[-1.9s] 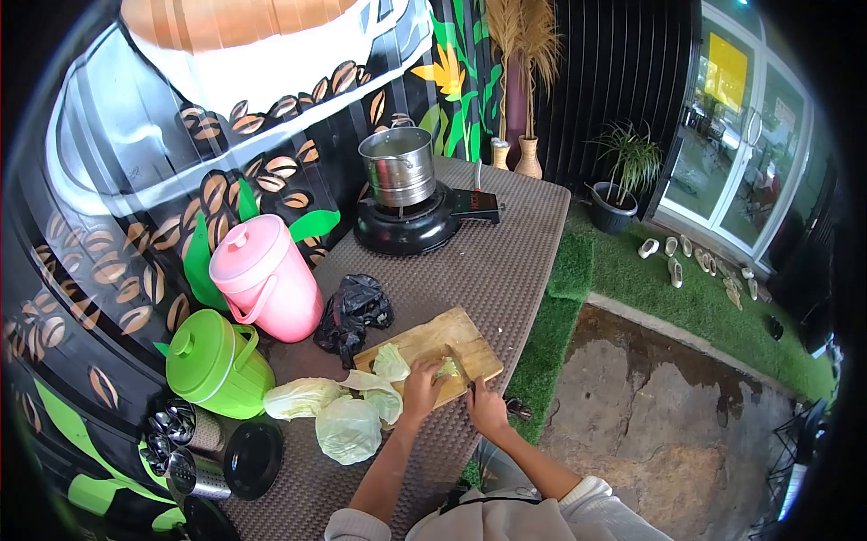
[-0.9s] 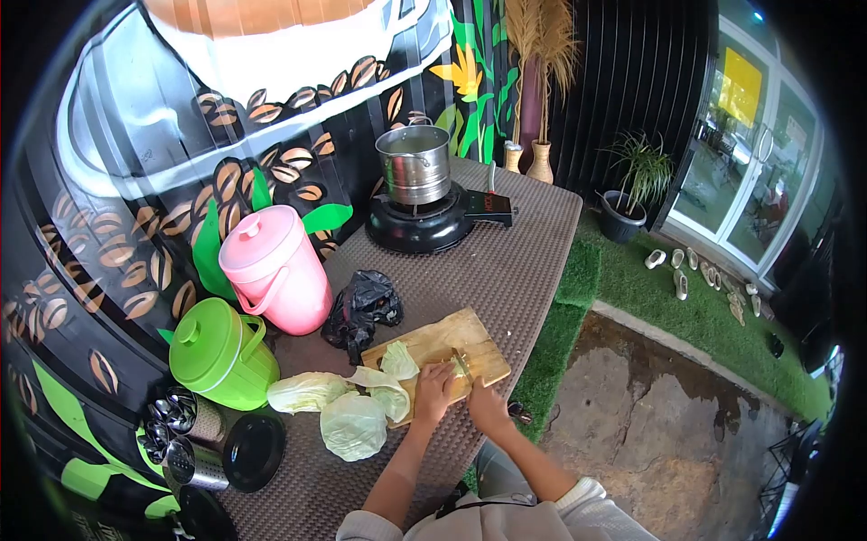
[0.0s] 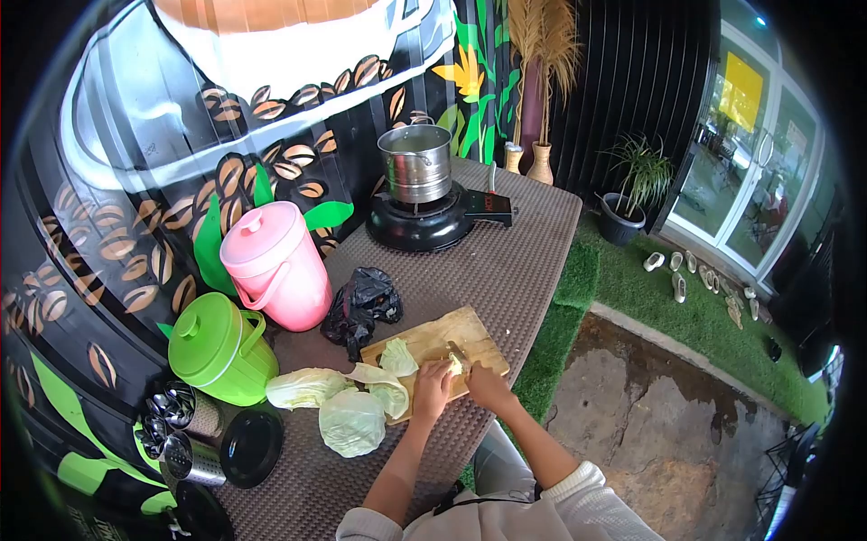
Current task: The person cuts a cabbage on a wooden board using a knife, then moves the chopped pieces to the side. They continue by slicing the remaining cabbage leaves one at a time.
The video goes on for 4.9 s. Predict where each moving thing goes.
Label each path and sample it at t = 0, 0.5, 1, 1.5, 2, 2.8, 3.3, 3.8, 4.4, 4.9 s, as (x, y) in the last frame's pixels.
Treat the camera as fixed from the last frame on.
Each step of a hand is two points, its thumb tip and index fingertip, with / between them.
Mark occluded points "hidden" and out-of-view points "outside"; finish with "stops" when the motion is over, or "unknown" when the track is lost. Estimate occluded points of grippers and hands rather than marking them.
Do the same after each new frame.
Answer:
right hand: (467, 379)/(477, 372) (465, 384)/(475, 378) (462, 385)/(472, 377) (462, 379)/(474, 372) (461, 382)/(470, 376) (459, 391)/(468, 385) (468, 367)/(478, 365) (469, 367)/(477, 366) (471, 378)/(478, 376) (469, 399)/(474, 388)

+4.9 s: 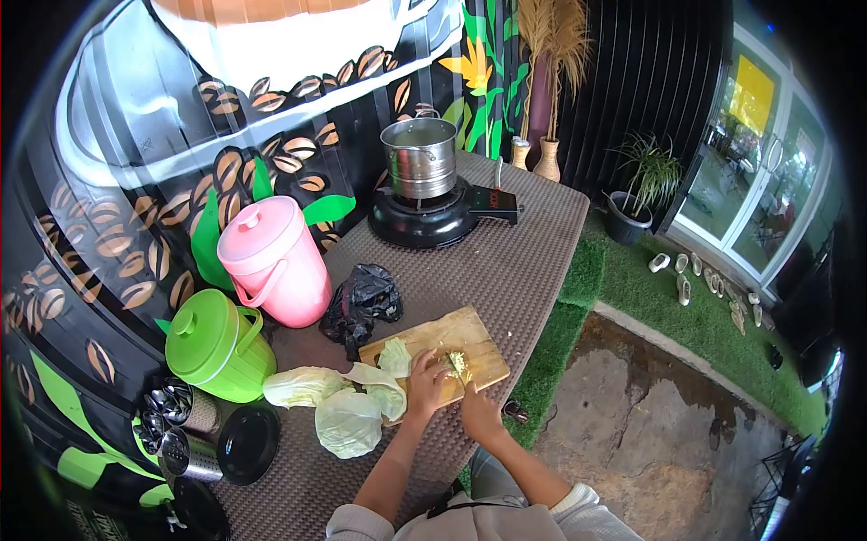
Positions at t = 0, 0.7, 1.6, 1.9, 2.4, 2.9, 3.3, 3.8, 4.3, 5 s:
kitchen knife: (461, 379) (458, 372) (460, 363) (456, 374) (454, 364) (453, 366) (453, 376) (451, 378) (451, 375) (450, 365)
right hand: (467, 403)/(473, 393) (463, 399)/(469, 391) (466, 384)/(472, 375) (461, 397)/(468, 390) (458, 388)/(466, 376) (456, 388)/(464, 379) (457, 397)/(463, 391) (453, 400)/(461, 394) (452, 398)/(462, 389) (452, 386)/(462, 381)

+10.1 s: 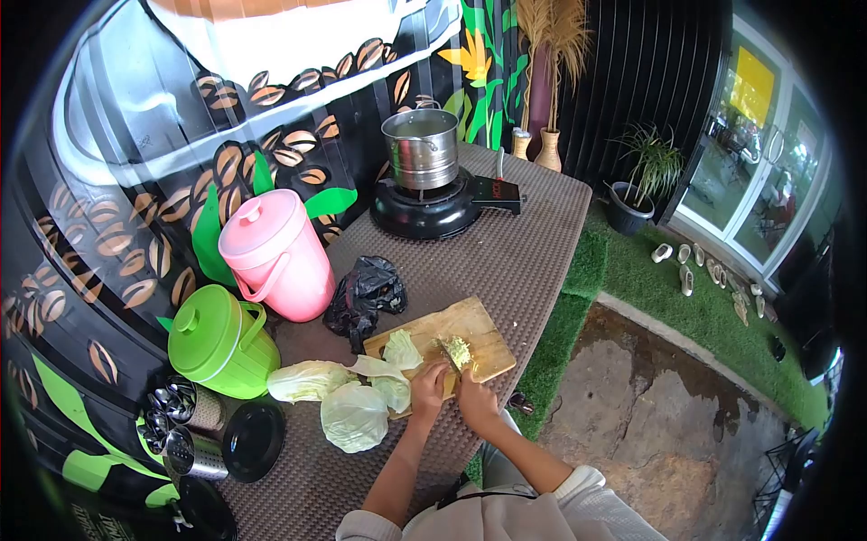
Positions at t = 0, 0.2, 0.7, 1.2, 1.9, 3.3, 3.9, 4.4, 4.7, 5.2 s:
left hand: (445, 370)/(447, 365) (444, 368)/(446, 362) (445, 370)/(447, 366) (441, 368)/(445, 364) (442, 367)/(433, 363) (446, 369)/(438, 358) (444, 368)/(440, 352) (438, 368)/(438, 352) (421, 362)/(421, 351) (430, 361)/(431, 355)

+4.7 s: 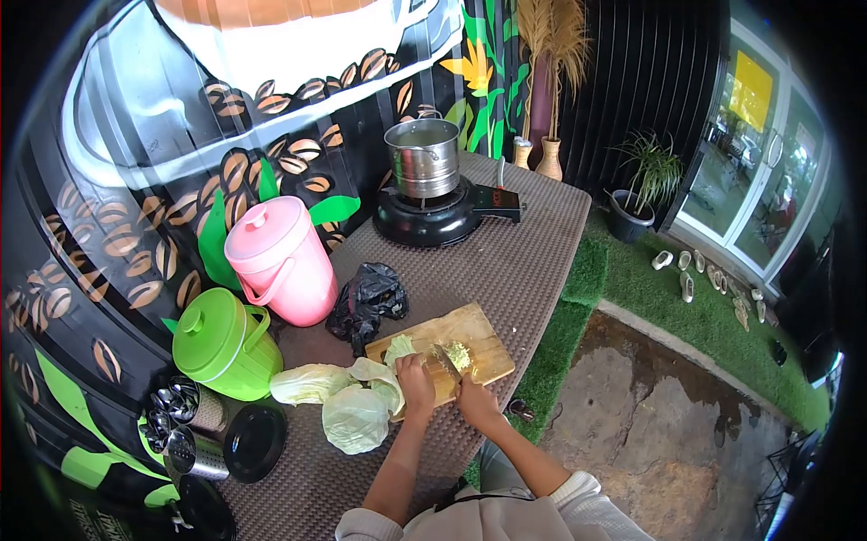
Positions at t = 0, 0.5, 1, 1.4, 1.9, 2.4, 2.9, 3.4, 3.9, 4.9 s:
left hand: (422, 366)/(422, 355) (431, 365)/(432, 359) (430, 352)/(436, 335) (440, 367)/(442, 357) (441, 369)/(442, 364) (445, 367)/(444, 364) (442, 370)/(431, 349) (443, 368)/(434, 351) (441, 369)/(436, 357) (440, 367)/(434, 358)

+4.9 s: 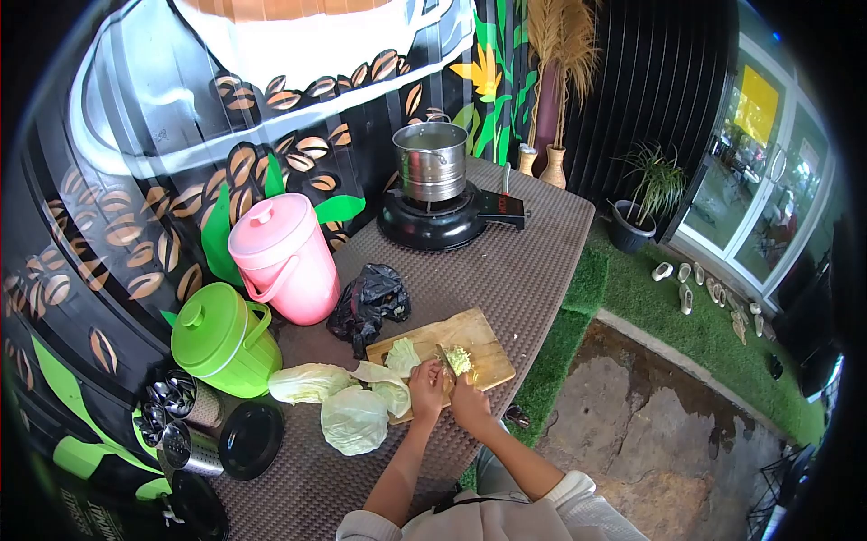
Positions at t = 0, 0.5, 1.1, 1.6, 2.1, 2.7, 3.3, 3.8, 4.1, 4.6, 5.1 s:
kitchen knife: (451, 371) (454, 367) (454, 367) (452, 367) (453, 371) (451, 368) (452, 366) (453, 373) (450, 368) (462, 362) (481, 369)
left hand: (441, 371)/(436, 362) (432, 360)/(433, 352) (444, 374)/(445, 369) (445, 374)/(444, 370) (445, 373)/(444, 372) (442, 377)/(442, 366) (441, 374)/(438, 370) (441, 371)/(440, 370) (438, 372)/(437, 367) (449, 375)/(445, 365) (475, 378)/(472, 376)
right hand: (455, 392)/(462, 384) (459, 385)/(469, 382) (457, 385)/(468, 382) (459, 389)/(469, 382) (460, 397)/(467, 388) (455, 389)/(464, 384) (459, 388)/(469, 381) (455, 392)/(465, 386) (454, 388)/(461, 382) (468, 383)/(477, 378) (488, 389)/(497, 384)

